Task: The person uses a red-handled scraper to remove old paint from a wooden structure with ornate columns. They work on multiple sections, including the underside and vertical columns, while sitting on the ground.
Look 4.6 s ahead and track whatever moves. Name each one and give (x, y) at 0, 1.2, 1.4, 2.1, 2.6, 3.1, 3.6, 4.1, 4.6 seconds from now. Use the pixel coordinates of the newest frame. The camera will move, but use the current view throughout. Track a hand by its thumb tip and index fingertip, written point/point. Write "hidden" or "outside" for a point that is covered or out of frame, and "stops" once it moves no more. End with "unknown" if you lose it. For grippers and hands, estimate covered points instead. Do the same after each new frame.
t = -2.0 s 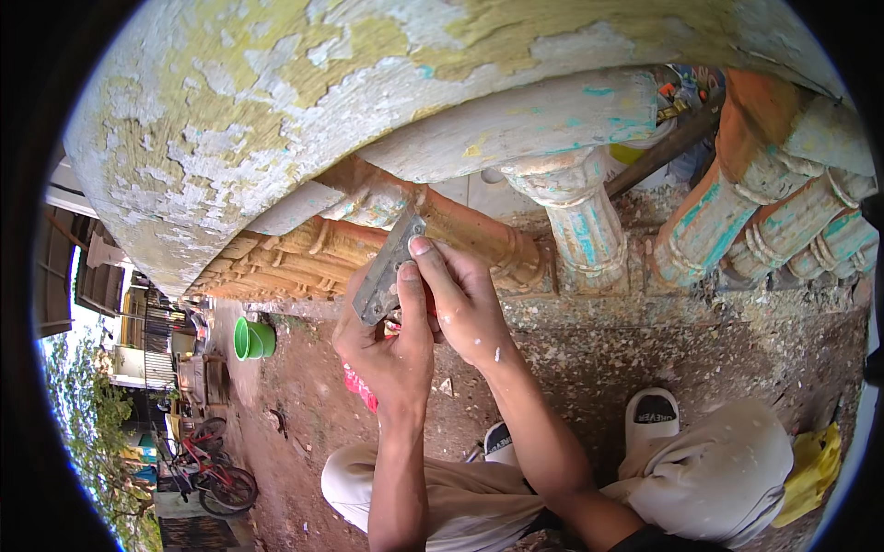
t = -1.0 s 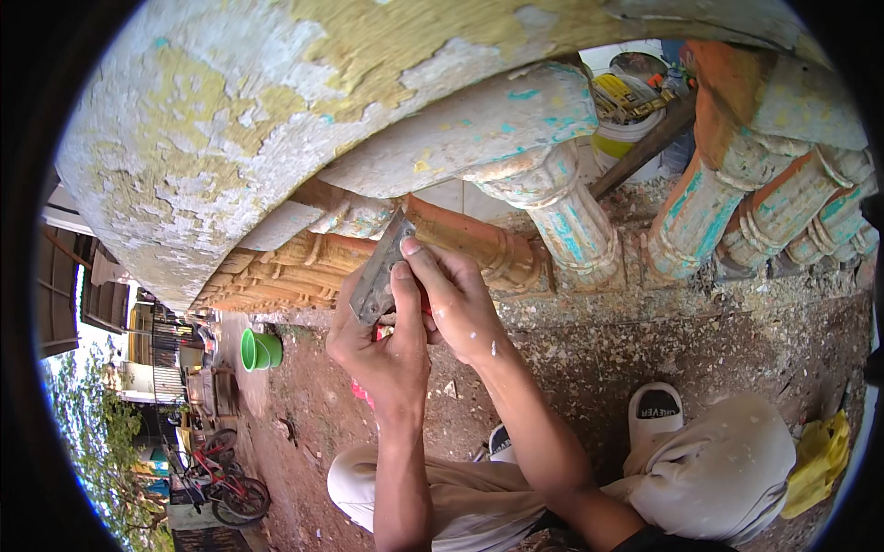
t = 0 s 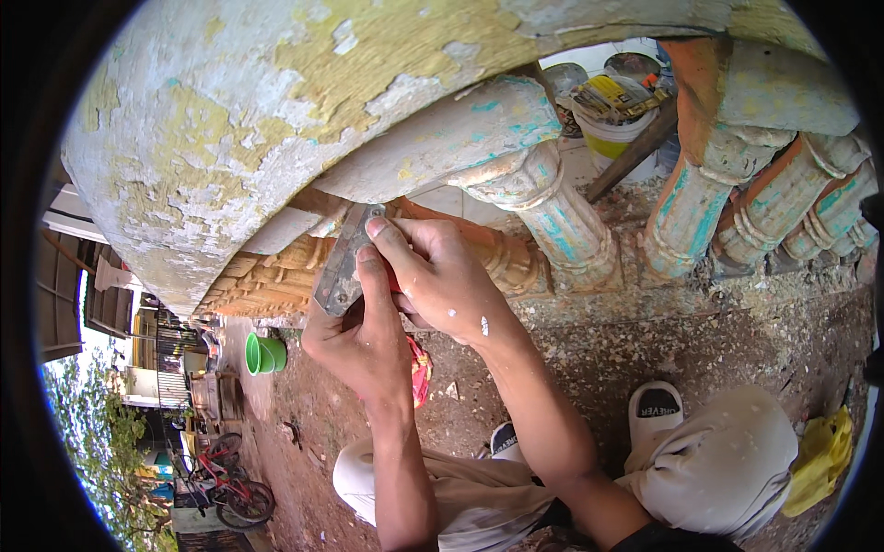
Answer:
red-handled metal scraper: (358, 264) (396, 266) (388, 265) (409, 257) (367, 252) (390, 258) (380, 261) (367, 252) (398, 259)
left hand: (373, 256)/(374, 251) (398, 261)/(396, 258) (395, 258)/(392, 256) (409, 262)/(410, 260) (370, 252)/(374, 244) (384, 264)/(392, 267) (371, 260)/(387, 267) (366, 251)/(374, 250) (397, 266)/(397, 277)
right hand: (376, 223)/(380, 271) (408, 227)/(398, 269) (406, 229)/(397, 272) (435, 247)/(429, 226) (405, 238)/(403, 216) (422, 243)/(416, 224) (410, 241)/(410, 218) (400, 237)/(394, 218) (426, 244)/(416, 228)

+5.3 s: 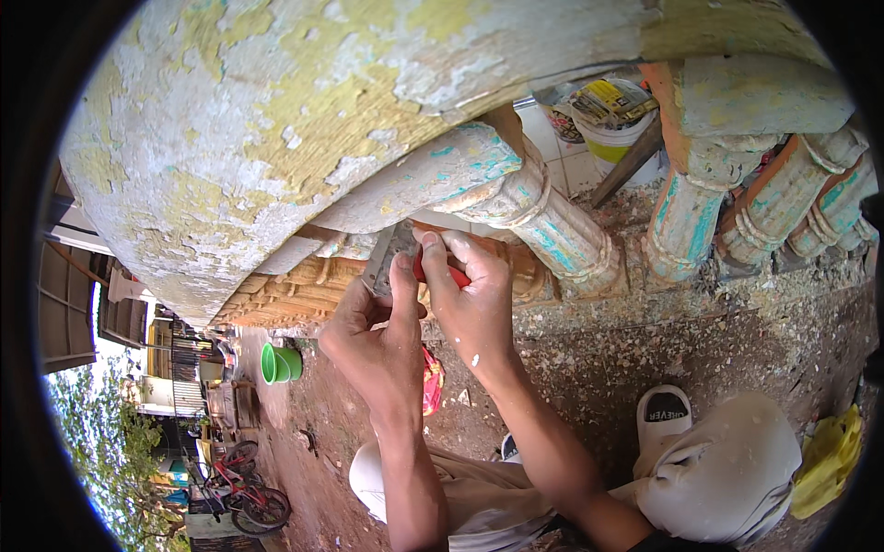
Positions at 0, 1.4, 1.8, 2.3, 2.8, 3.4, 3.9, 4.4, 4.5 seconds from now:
red-handled metal scraper: (398, 259) (404, 275) (408, 279) (424, 253) (409, 259) (416, 253) (420, 279) (415, 263) (416, 261)
left hand: (394, 260)/(398, 268) (403, 278)/(405, 288) (407, 290)/(405, 300) (436, 260)/(432, 284) (411, 268)/(420, 275) (423, 265)/(429, 277) (416, 299)/(420, 315) (395, 277)/(408, 269) (396, 277)/(408, 269)
right hand: (425, 237)/(416, 245) (423, 265)/(423, 254) (432, 270)/(425, 256) (447, 235)/(426, 241) (433, 238)/(437, 248) (433, 224)/(431, 233) (433, 277)/(438, 268) (421, 268)/(427, 268) (420, 266)/(430, 270)

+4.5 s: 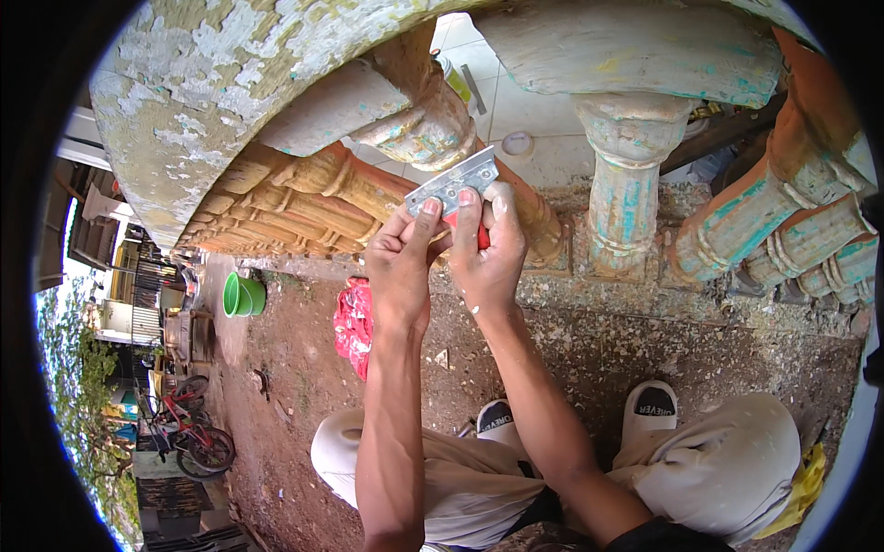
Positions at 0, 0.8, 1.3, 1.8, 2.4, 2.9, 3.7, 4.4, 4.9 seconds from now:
red-handled metal scraper: (454, 190) (468, 195) (465, 195) (473, 215) (536, 193) (546, 166) (548, 170) stops
left hand: (427, 203)/(439, 199) (443, 209)/(459, 199) (441, 221)/(458, 205) (464, 248)/(495, 213) (556, 219)/(582, 185) (569, 193)/(604, 158) (570, 200)/(601, 171) (555, 201)/(582, 182) (551, 193)/(577, 177)
right hand: (461, 196)/(470, 204) (476, 199)/(481, 198) (472, 196)/(476, 193) (492, 213)/(501, 207) (531, 205)/(547, 186) (543, 187)/(559, 176) (544, 194)/(542, 181) (542, 191)/(552, 184) (536, 186)/(552, 183)

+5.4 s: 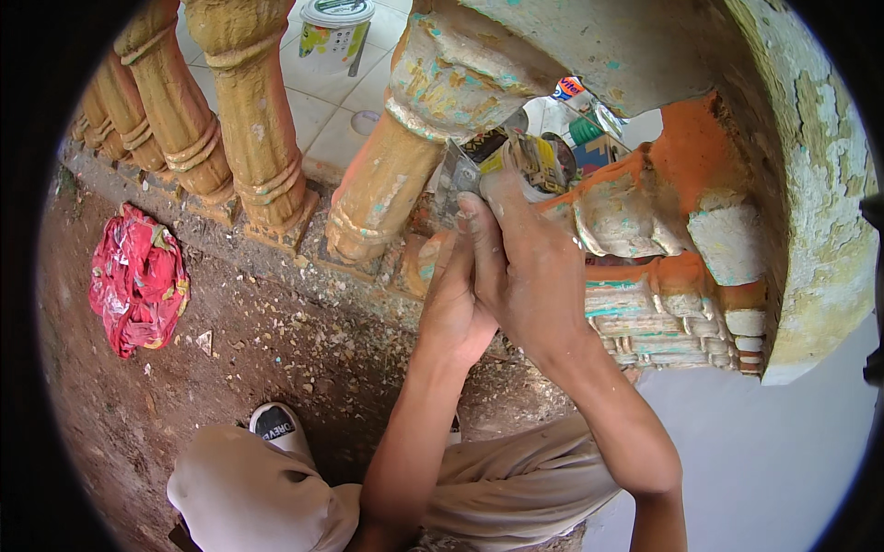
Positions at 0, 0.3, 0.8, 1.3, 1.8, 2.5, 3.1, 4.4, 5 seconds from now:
red-handled metal scraper: (457, 189) (456, 188) (458, 189) (461, 190) (434, 188) (398, 174) (434, 183) (430, 207) (415, 209)
left hand: (459, 218)/(497, 212) (450, 219)/(482, 217) (478, 242)/(518, 223) (460, 235)/(506, 212) (427, 235)/(469, 218) (384, 221)/(429, 209) (433, 232)/(491, 222) (459, 236)/(527, 206) (419, 235)/(471, 189)
right hand: (468, 211)/(483, 206) (459, 211)/(479, 213) (452, 226)/(462, 206) (469, 207)/(471, 167) (424, 241)/(434, 151) (379, 228)/(405, 145) (440, 253)/(426, 162) (446, 230)/(421, 179) (434, 236)/(416, 186)

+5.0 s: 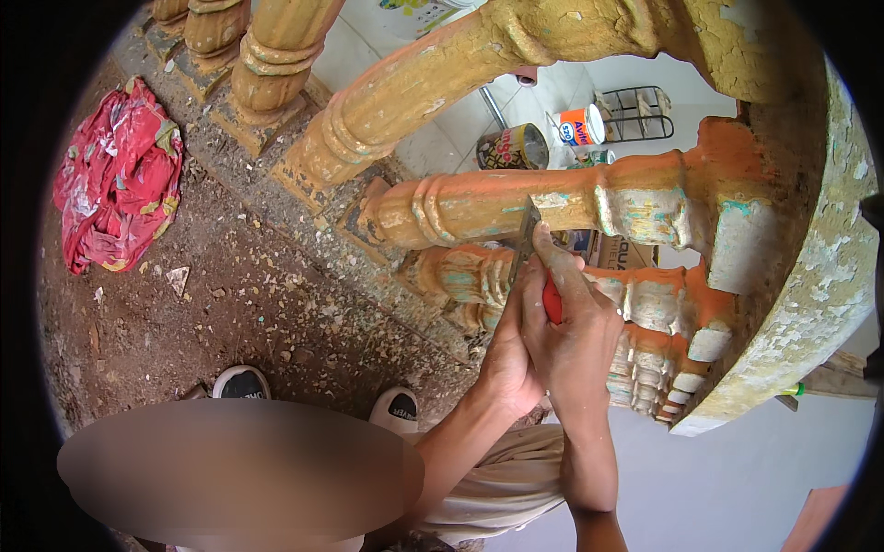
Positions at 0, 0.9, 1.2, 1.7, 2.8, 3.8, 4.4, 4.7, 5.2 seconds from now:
red-handled metal scraper: (528, 246) (518, 251) (500, 252) (507, 247) (453, 241) (464, 239) (472, 224) (456, 226) (486, 228)
left hand: (527, 269)/(562, 242) (509, 273)/(551, 253) (499, 267)/(550, 256) (499, 267)/(522, 235) (462, 239)/(511, 227) (462, 245)/(507, 233) (464, 253)/(494, 250) (486, 267)/(522, 259) (457, 267)/(501, 257)
right hand: (545, 277)/(550, 235) (534, 280)/(541, 247) (516, 272)/(524, 237) (516, 274)/(518, 238) (461, 237)/(464, 217) (471, 252)/(474, 231) (470, 243)/(481, 246) (464, 253)/(482, 257) (493, 266)/(506, 267)

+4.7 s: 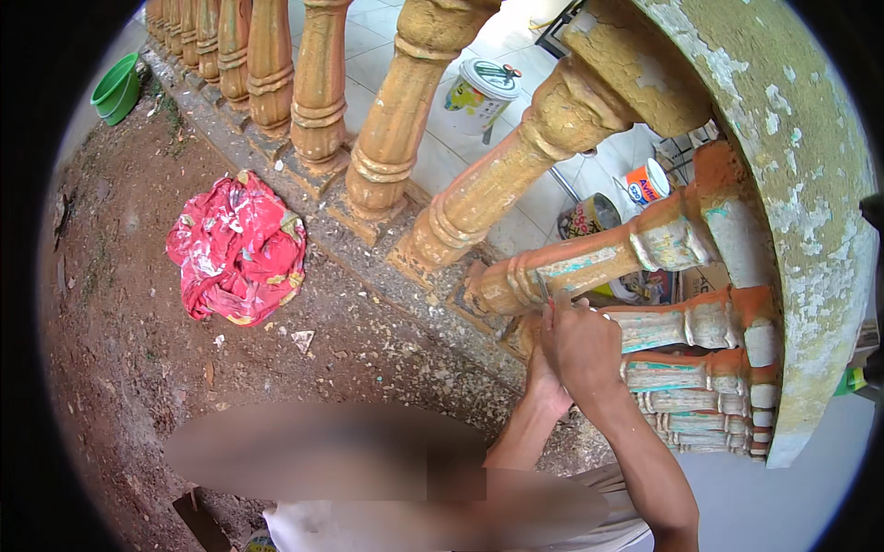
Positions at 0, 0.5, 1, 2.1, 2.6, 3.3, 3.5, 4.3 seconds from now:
red-handled metal scraper: (543, 291) (564, 288) (591, 297) (647, 292) (641, 289) (615, 290) (554, 299) (607, 304)
left hand: (570, 321)/(600, 312) (546, 322)/(581, 311) (580, 319)/(618, 307) (643, 313)/(684, 306) (637, 312)/(671, 294) (601, 310)/(637, 293) (562, 306)/(596, 289) (595, 324)/(631, 319)
right hand: (551, 311)/(566, 313) (573, 316)/(584, 316) (600, 317)/(606, 317) (652, 309)/(658, 314) (650, 300)/(659, 308) (610, 299)/(622, 311) (564, 308)/(578, 318) (612, 315)/(619, 329)

